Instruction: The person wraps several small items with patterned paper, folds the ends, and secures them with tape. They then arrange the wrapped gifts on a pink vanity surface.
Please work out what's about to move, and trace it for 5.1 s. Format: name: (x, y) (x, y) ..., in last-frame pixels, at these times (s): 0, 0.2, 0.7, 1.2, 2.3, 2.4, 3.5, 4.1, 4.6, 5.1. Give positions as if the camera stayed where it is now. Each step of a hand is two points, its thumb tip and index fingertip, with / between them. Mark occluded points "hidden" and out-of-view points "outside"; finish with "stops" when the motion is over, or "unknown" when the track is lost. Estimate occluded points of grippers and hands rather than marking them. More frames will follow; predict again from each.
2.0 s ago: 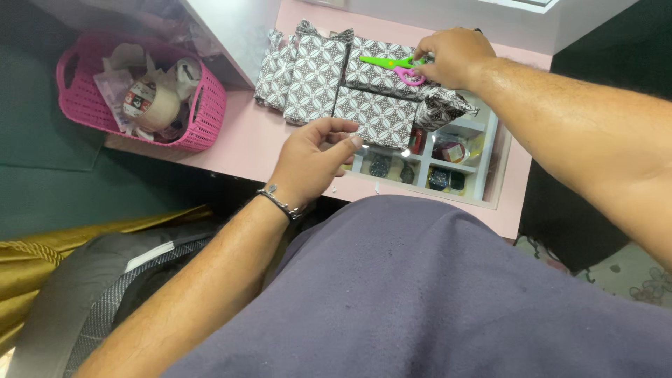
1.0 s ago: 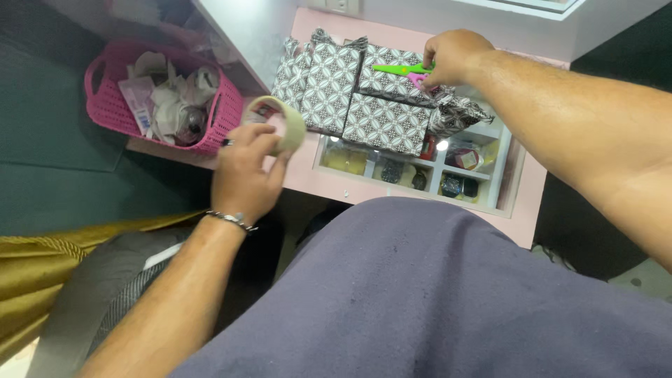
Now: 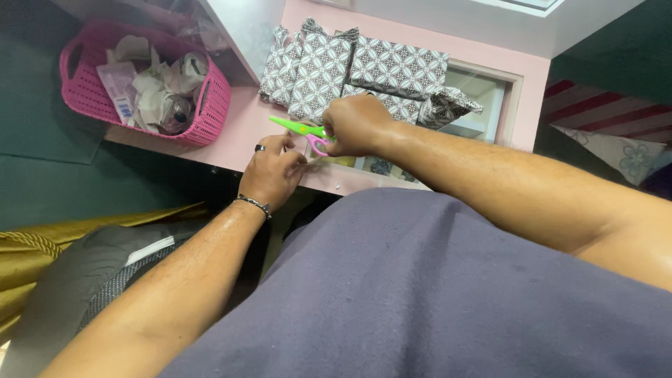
green and pink scissors: (306, 133) (304, 141) (304, 146) (322, 151) (311, 141) (279, 132) (274, 114) stops
roll of clear tape: (307, 145) (306, 141) (306, 139) (315, 144) (303, 143) (270, 135) (268, 126) stops
small tapered wrapped gift: (447, 107) (447, 107) (447, 107) (447, 107) (447, 107) (447, 107) (447, 107) (447, 107) (484, 73) (466, 69)
left hand: (302, 172)/(301, 164) (306, 171)/(299, 164) (310, 170)/(300, 157) (319, 175)/(317, 128) (306, 165)/(287, 116) (288, 155)/(255, 113) (351, 176)/(348, 147) (362, 188)/(365, 158) (332, 189)/(336, 161) (337, 181)/(337, 154)
right hand: (323, 150)/(337, 137) (320, 157)/(334, 143) (325, 158)/(327, 146) (337, 164)/(334, 146) (461, 201)/(456, 192) (464, 202)/(457, 193) (467, 214)/(463, 205) (451, 152)/(482, 114) (461, 91)/(480, 66) (446, 91)/(461, 61)

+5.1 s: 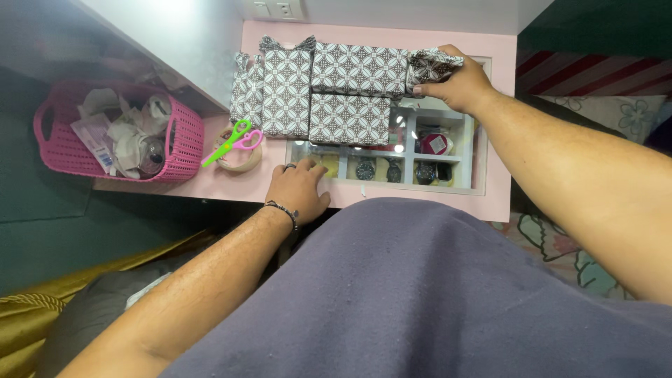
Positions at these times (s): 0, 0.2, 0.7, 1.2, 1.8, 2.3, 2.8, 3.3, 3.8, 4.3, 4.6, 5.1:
narrow wrapped gift with ruffled ends: (247, 90) (247, 90) (250, 81) (254, 76) (256, 75) (251, 76) stops
left hand: (325, 195)/(322, 170) (317, 174)/(312, 142) (269, 128)/(285, 92) (254, 109)/(265, 90) (282, 135)/(262, 79) (345, 159)/(356, 110) (357, 158)/(365, 107) (370, 90)/(384, 46) (376, 143)/(390, 99) (342, 141)/(372, 110) (345, 135)/(375, 106) (340, 215)/(348, 172)
right hand: (417, 92)/(427, 61) (422, 101)/(440, 55) (453, 139)/(472, 105) (485, 173)/(491, 155) (478, 180)/(478, 168) (472, 180)/(468, 170) (460, 155)/(464, 135) (495, 163)/(497, 148) (480, 170)/(478, 159) (470, 176)/(468, 167) (466, 180)/(463, 170) (439, 103)/(462, 65)

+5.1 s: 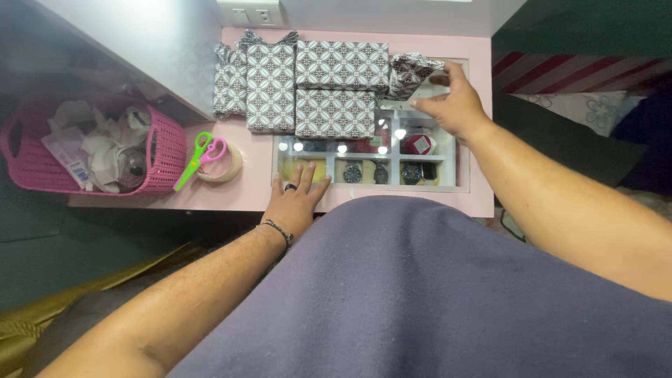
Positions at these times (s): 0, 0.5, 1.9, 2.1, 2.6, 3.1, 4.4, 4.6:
small tapered wrapped gift: (414, 76) (418, 63) (411, 29) stops
left hand: (325, 217)/(330, 174) (323, 217)/(319, 180) (330, 189)/(331, 139) (338, 182)/(338, 130) (367, 129)/(360, 68) (362, 103)/(365, 42) (298, 124)/(294, 85) (297, 129)/(294, 89)
right hand: (415, 105)/(435, 68) (407, 85)/(421, 45) (416, 124)/(427, 97) (424, 155)/(429, 135) (417, 173)/(420, 152) (418, 175)/(421, 151) (422, 174)/(421, 154) (422, 176)/(421, 157)

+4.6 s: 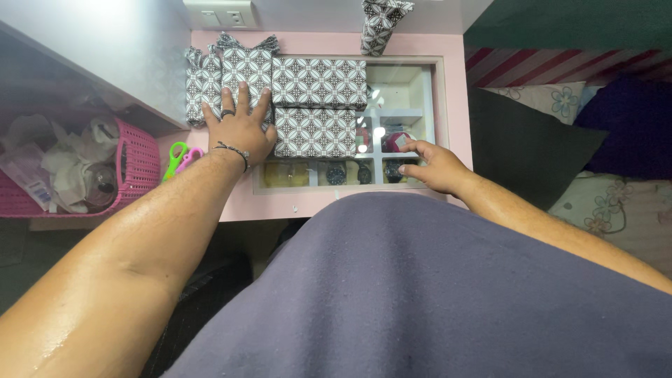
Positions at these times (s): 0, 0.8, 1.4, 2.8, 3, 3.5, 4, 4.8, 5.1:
left hand: (270, 128)/(264, 87) (365, 125)/(367, 83) (327, 176)/(325, 131) (309, 152)/(306, 103) (336, 104)/(343, 57) (337, 156)/(362, 130) (329, 173)/(349, 138) (228, 189)/(213, 208) (212, 173)/(173, 129)
right hand: (400, 170)/(398, 151) (398, 170)/(397, 149) (396, 170)/(395, 150) (398, 172)/(397, 151) (398, 173)/(398, 153) (398, 173)/(396, 151) (398, 173)/(396, 152) (408, 171)/(405, 146) (411, 185)/(405, 172)

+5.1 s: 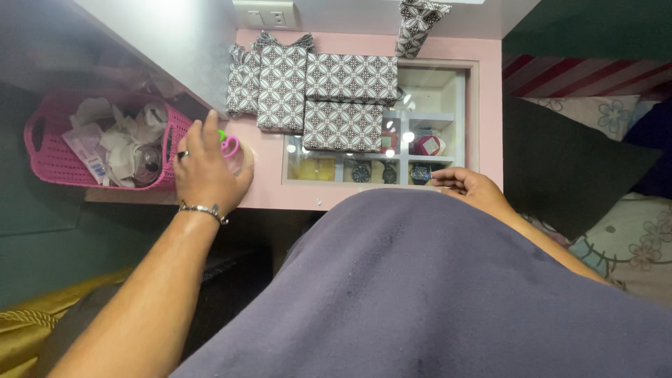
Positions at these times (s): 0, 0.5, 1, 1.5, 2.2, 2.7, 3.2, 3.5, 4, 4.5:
green and pink scissors: (224, 146) (236, 134) (282, 67) (424, 86) (443, 91) (445, 104) (445, 104) (440, 93) (427, 81) (409, 60)
roll of clear tape: (236, 158) (254, 146) (295, 81) (423, 107) (439, 100) (440, 102) (395, 57) stops
left hand: (249, 164)/(218, 121) (270, 159)/(249, 117) (300, 98)/(290, 51) (416, 132)/(430, 82) (424, 131)/(434, 83) (427, 132)/(415, 92) (412, 140)/(411, 117) (351, 152)/(348, 134) (305, 174)/(301, 161) (290, 177)/(286, 166)
right hand: (440, 190)/(434, 177) (441, 195)/(434, 181) (450, 201)/(443, 187) (452, 180)/(447, 169) (439, 131)/(437, 126) (436, 123)/(428, 131) (416, 140)/(410, 148) (418, 135)/(413, 142) (419, 106)/(412, 117) (433, 52)/(460, 30)

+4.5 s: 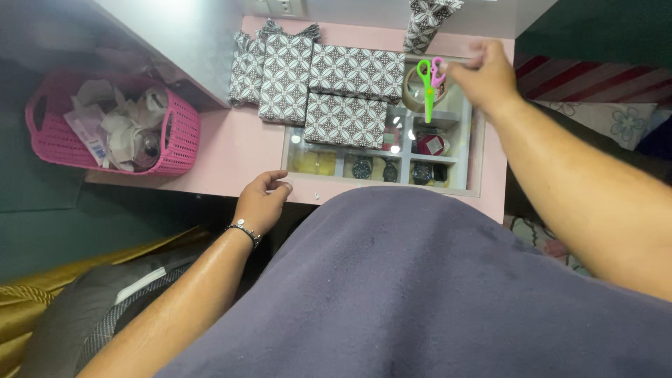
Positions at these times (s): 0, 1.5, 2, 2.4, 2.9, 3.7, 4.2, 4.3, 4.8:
small tapered wrapped gift: (427, 23) (353, 20) (319, 31) stops
left hand: (288, 189)/(285, 177) (263, 192)/(261, 179) (261, 186)/(259, 170) (263, 212)/(256, 166) (263, 212)/(259, 166) (262, 212)/(259, 167) (323, 150)/(317, 152) (349, 122)/(335, 139) (316, 54)/(312, 111)
right hand: (444, 69)/(474, 47) (359, 48)/outside (362, 58)/(370, 15) (369, 58)/(376, 12) (379, 70)/(387, 23) (570, 83)/(572, 74) (432, 100)/(426, 126) (386, 96)/(375, 119) (392, 64)/(389, 124)

